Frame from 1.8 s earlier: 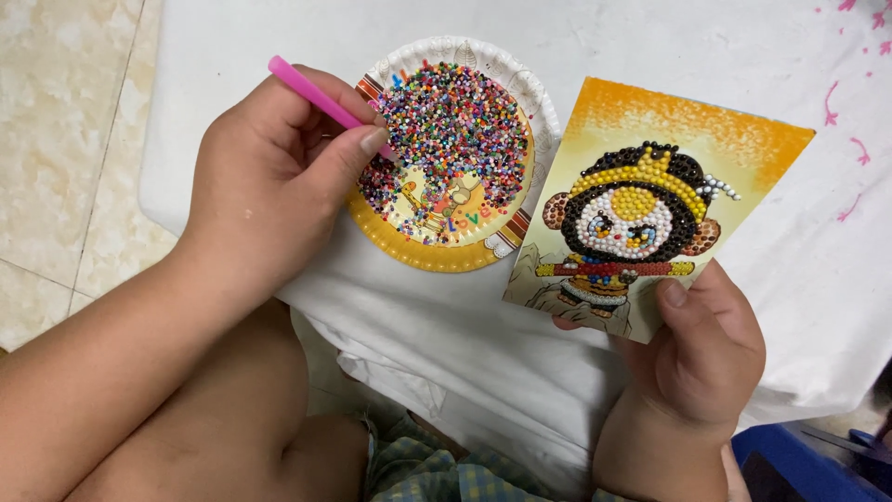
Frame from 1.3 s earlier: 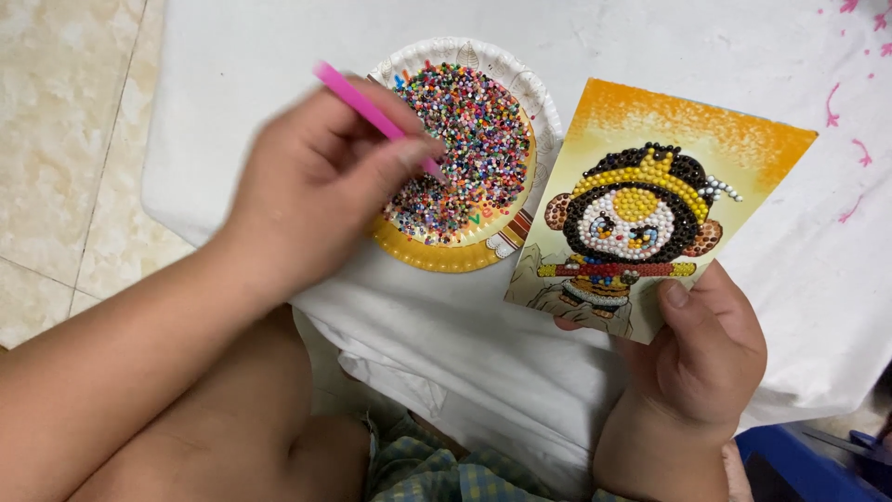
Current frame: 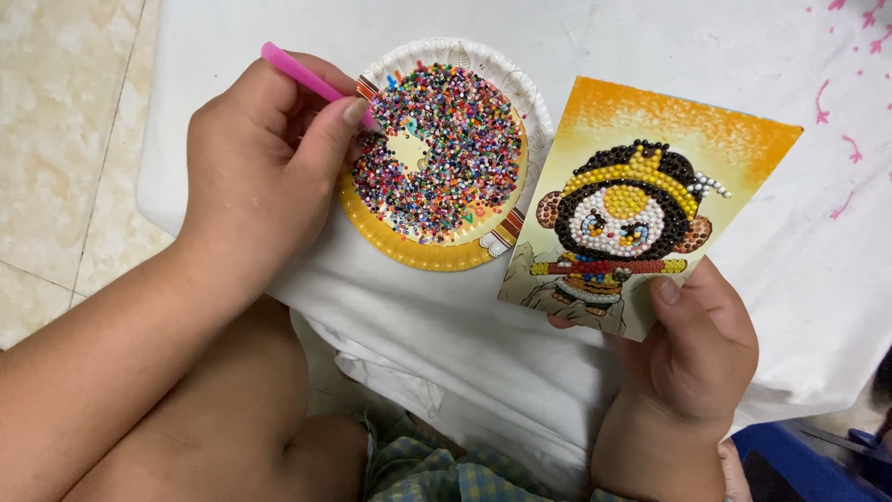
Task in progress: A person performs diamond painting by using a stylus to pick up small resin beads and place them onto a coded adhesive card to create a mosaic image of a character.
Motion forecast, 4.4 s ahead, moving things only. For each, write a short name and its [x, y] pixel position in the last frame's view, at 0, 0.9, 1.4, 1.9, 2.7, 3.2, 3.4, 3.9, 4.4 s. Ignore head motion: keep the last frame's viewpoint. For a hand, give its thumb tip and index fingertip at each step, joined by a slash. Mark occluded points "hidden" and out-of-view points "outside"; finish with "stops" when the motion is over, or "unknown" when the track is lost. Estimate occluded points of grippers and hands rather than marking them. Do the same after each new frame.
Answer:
pink stylus pen: [322, 89] [320, 89] [324, 91] [319, 94] [299, 80] [335, 100] [330, 96] [330, 96] [487, 204]
monkey diamond painting card: [633, 208] [632, 208] [632, 208] [632, 207] [633, 206] [632, 206] [634, 207] [633, 207] [595, 221]
left hand: [355, 106]/[356, 106] [353, 102]/[357, 103] [355, 105]/[362, 108] [351, 108]/[354, 112] [324, 97]/[323, 96] [365, 112]/[364, 115] [360, 108]/[356, 110] [361, 106]/[363, 115] [539, 224]/[557, 198]
right hand: [661, 291]/[626, 237] [662, 292]/[631, 239] [662, 294]/[633, 238] [662, 294]/[626, 239] [660, 287]/[623, 232] [662, 292]/[626, 236] [661, 289]/[633, 234] [661, 291]/[630, 232] [627, 286]/[599, 234]

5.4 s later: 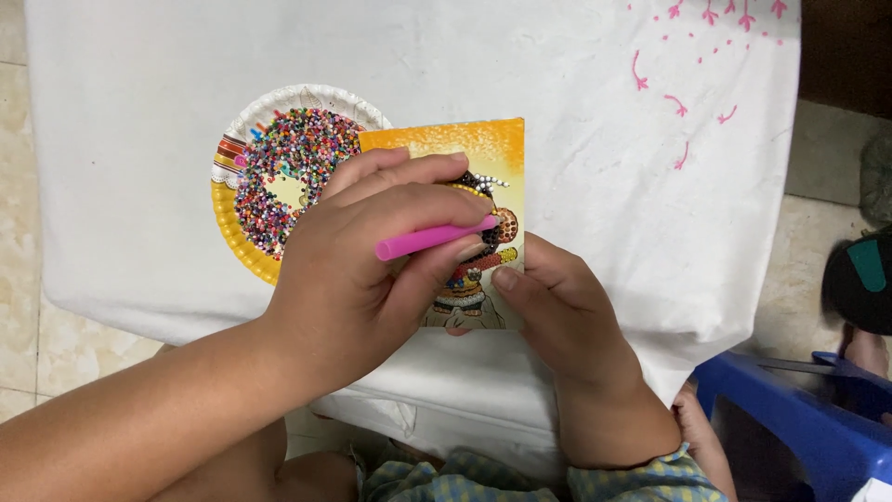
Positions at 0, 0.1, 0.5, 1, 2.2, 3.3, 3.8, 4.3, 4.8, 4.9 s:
pink stylus pen: [439, 237] [439, 238] [444, 236] [348, 198] [226, 201] [200, 154] [237, 148] [174, 133] [196, 129] [211, 130]
monkey diamond painting card: [453, 223] [453, 222] [454, 223] [454, 229] [489, 205] [490, 205] [489, 206] [495, 202] stops
left hand: [468, 236]/[480, 221] [468, 236]/[484, 221] [468, 235]/[484, 221] [407, 201]/[426, 190] [230, 228]/[238, 225] [220, 154]/[231, 153] [236, 128]/[276, 155] [182, 119]/[218, 140] [207, 127]/[225, 122] [220, 130]/[237, 125]
right hand: [494, 271]/[456, 264] [495, 271]/[460, 268] [493, 269]/[460, 267] [491, 274]/[456, 265] [527, 262]/[491, 214] [530, 265]/[498, 210] [524, 266]/[491, 222] [535, 265]/[504, 214] [534, 264]/[507, 207] [534, 264]/[505, 207]

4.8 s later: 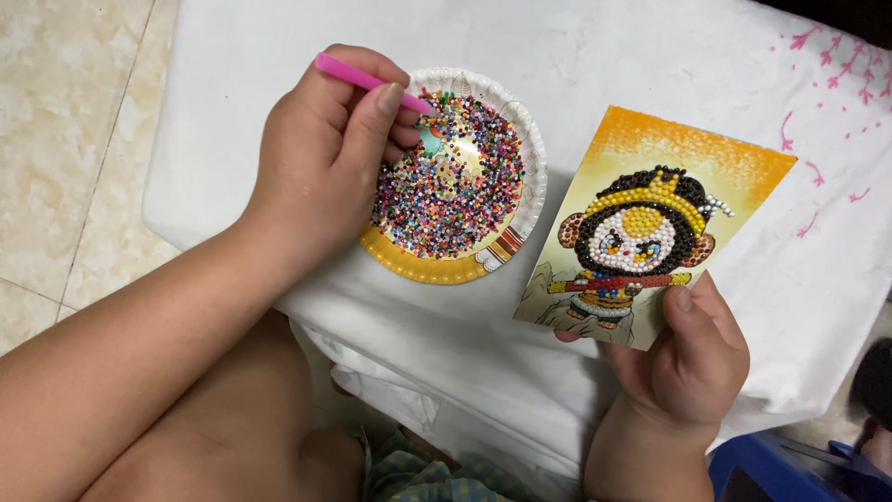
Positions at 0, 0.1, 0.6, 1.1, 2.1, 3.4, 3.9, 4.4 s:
pink stylus pen: [375, 86] [389, 91] [380, 87] [340, 84] [322, 74] [362, 98] [365, 105] [357, 104]
left hand: [390, 88]/[402, 86] [400, 94]/[413, 92] [396, 85]/[406, 94] [373, 100]/[368, 89] [359, 93]/[351, 74] [381, 121]/[390, 105] [389, 128]/[391, 120] [385, 127]/[385, 115]

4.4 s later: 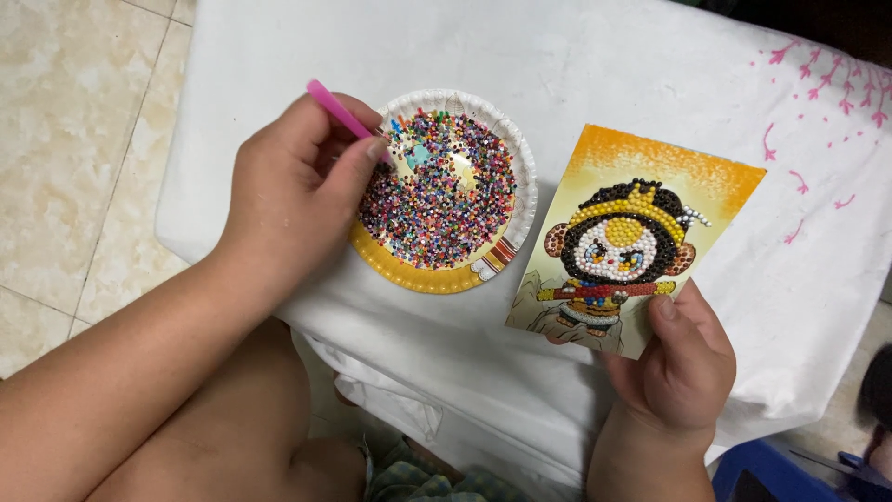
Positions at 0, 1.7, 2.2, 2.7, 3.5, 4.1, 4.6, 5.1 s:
pink stylus pen: [351, 124] hidden hidden outside [314, 86] [362, 115] [372, 127] [373, 132]
monkey diamond painting card: [623, 240] [602, 184] [644, 204] [666, 187] [651, 134] [659, 153] stops
left hand: [378, 145]/[378, 134] [246, 266]/[261, 250] unknown
right hand: [659, 306]/[635, 240] [648, 232]/[613, 189] [661, 250]/[632, 222] [680, 242]/[663, 227] [670, 194]/[648, 168] [666, 220]/[656, 172] [666, 224]/[651, 183] [664, 224]/[652, 182]

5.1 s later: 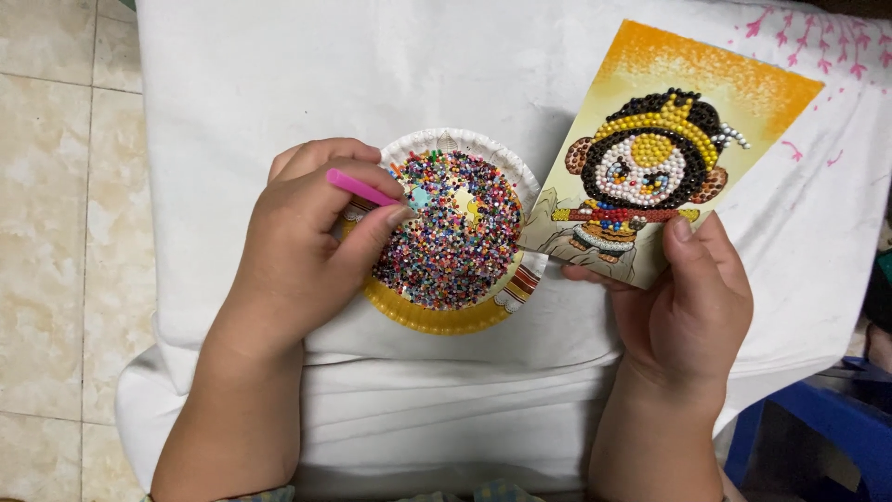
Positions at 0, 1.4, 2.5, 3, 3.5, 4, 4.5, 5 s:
pink stylus pen: [369, 194] [508, 320] [468, 256] [351, 166] [403, 190] [393, 180] [405, 186] [403, 187]
monkey diamond painting card: [649, 156] [509, 249] [705, 163] [698, 164] stops
left hand: [400, 209]/[396, 198] [538, 289]/[558, 300] [481, 273]/[496, 266] [392, 176]/[393, 162] [431, 208]/[437, 195] [415, 205]/[427, 196] [426, 209]/[434, 207] [427, 207]/[436, 197]
right hand: [672, 229]/[650, 182] [564, 289]/[543, 308] [706, 238]/[700, 197] [702, 236]/[697, 199] [679, 241]/[684, 205] stops

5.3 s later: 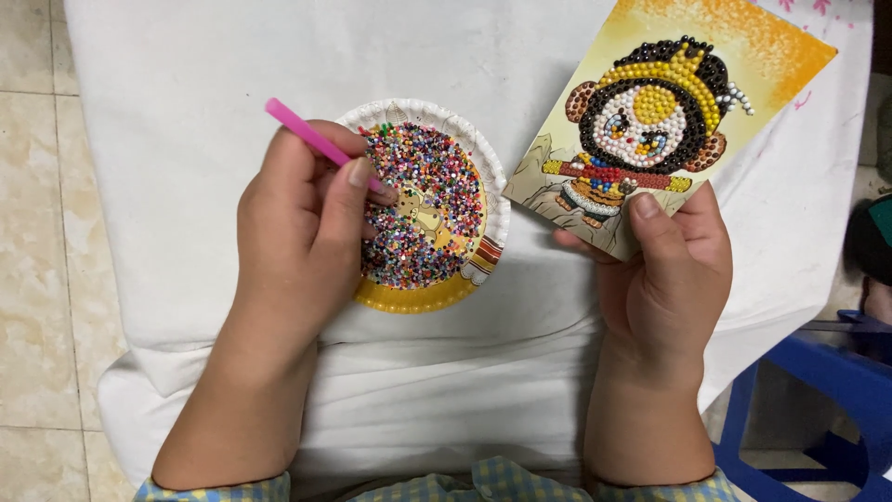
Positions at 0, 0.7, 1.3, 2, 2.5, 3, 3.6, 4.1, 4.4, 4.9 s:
pink stylus pen: [329, 149] [348, 162] [360, 166] [350, 163] [334, 161] [344, 300] [409, 280] [325, 261] [298, 174] [338, 158]
monkey diamond painting card: [651, 117] [652, 119] [652, 118] [652, 118] [647, 122] [442, 265] [449, 262] [453, 257] [702, 118] [691, 122]
left hand: [356, 168]/[364, 150] [376, 178]/[381, 165] [385, 186]/[389, 172] [377, 186]/[382, 175] [362, 179]/[367, 170] [400, 284]/[397, 271] [450, 261]/[453, 255] [386, 243]/[382, 237] [346, 200]/[346, 178] [367, 175]/[370, 157]
right hand: [639, 199]/[644, 158] [641, 199]/[645, 159] [642, 201]/[646, 167] [640, 202]/[644, 165] [639, 203]/[640, 167] [492, 302]/[465, 289] [486, 301]/[463, 287] [495, 296]/[469, 269] [684, 200]/[695, 162] [676, 201]/[678, 160]

